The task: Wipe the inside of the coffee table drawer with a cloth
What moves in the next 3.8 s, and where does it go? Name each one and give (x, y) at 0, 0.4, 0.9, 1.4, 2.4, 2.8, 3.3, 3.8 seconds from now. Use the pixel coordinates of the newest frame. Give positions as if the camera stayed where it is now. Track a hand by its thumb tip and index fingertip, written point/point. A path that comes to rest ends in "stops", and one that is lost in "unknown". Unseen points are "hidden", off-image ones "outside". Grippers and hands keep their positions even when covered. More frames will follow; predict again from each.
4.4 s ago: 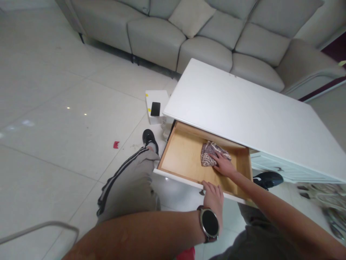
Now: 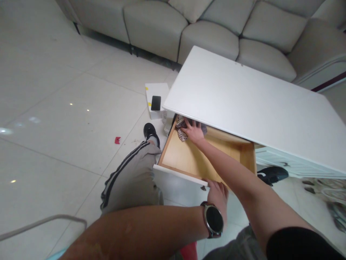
brown and white patterned cloth: (185, 129) (201, 132) (229, 143) (184, 129) (230, 145) (204, 135) (197, 131) (237, 152)
right hand: (187, 132)/(181, 129) (207, 138)/(201, 136) (234, 149)/(226, 143) (186, 129)/(181, 128) (236, 148)/(232, 143) (207, 140)/(202, 133) (203, 135)/(196, 132) (242, 154)/(237, 151)

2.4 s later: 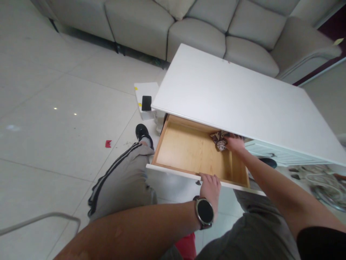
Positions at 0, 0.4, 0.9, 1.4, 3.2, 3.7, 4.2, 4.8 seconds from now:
brown and white patterned cloth: (221, 140) (195, 132) (188, 129) (228, 146) (233, 148) (248, 158) (242, 158) (236, 158)
right hand: (227, 143)/(223, 138) (199, 137)/(194, 131) (194, 132)/(188, 130) (232, 148)/(228, 146) (239, 157)/(233, 152) (259, 162)/(250, 156) unknown

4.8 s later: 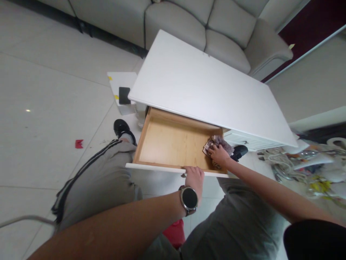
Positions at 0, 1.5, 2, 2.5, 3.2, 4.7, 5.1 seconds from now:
brown and white patterned cloth: (216, 147) hidden (155, 163) (194, 165) (249, 168) (207, 147) (204, 146)
wooden drawer with white front: (182, 144) (186, 144) (186, 144) (186, 144) (186, 144) (186, 144) (191, 135)
left hand: (197, 176)/(198, 169) (216, 202)/(211, 204) (209, 202)/(206, 204) (202, 202)/(200, 204) (200, 174)/(203, 169) (141, 131)/(140, 127) (150, 131)/(149, 126)

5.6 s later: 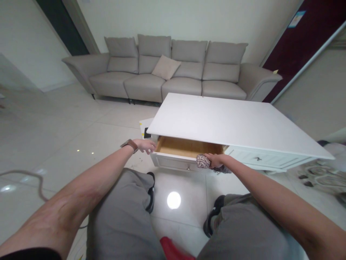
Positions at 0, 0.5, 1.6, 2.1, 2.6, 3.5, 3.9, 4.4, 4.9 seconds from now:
brown and white patterned cloth: (205, 162) (206, 161) (160, 152) (162, 165) (196, 155) (178, 157) stops
wooden drawer with white front: (188, 152) (188, 151) (189, 152) (187, 151) (180, 151) (187, 151) stops
left hand: (156, 150)/(157, 148) (155, 151)/(156, 150) (158, 140)/(154, 142) (158, 144)/(155, 144) (159, 146)/(157, 145) (155, 152)/(155, 151) stops
right hand: (210, 168)/(201, 155) (210, 168)/(202, 155) (148, 164)/(144, 162) (162, 181)/(158, 182) (200, 167)/(190, 165) (181, 161)/(173, 152) stops

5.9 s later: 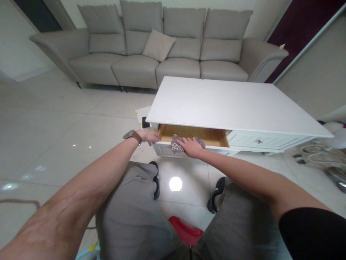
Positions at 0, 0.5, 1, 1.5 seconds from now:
brown and white patterned cloth: (182, 145) (182, 145) (182, 145) (189, 146)
right hand: (184, 148)/(175, 140) (184, 149)/(176, 140) (186, 149)/(176, 140) (192, 152)/(182, 141)

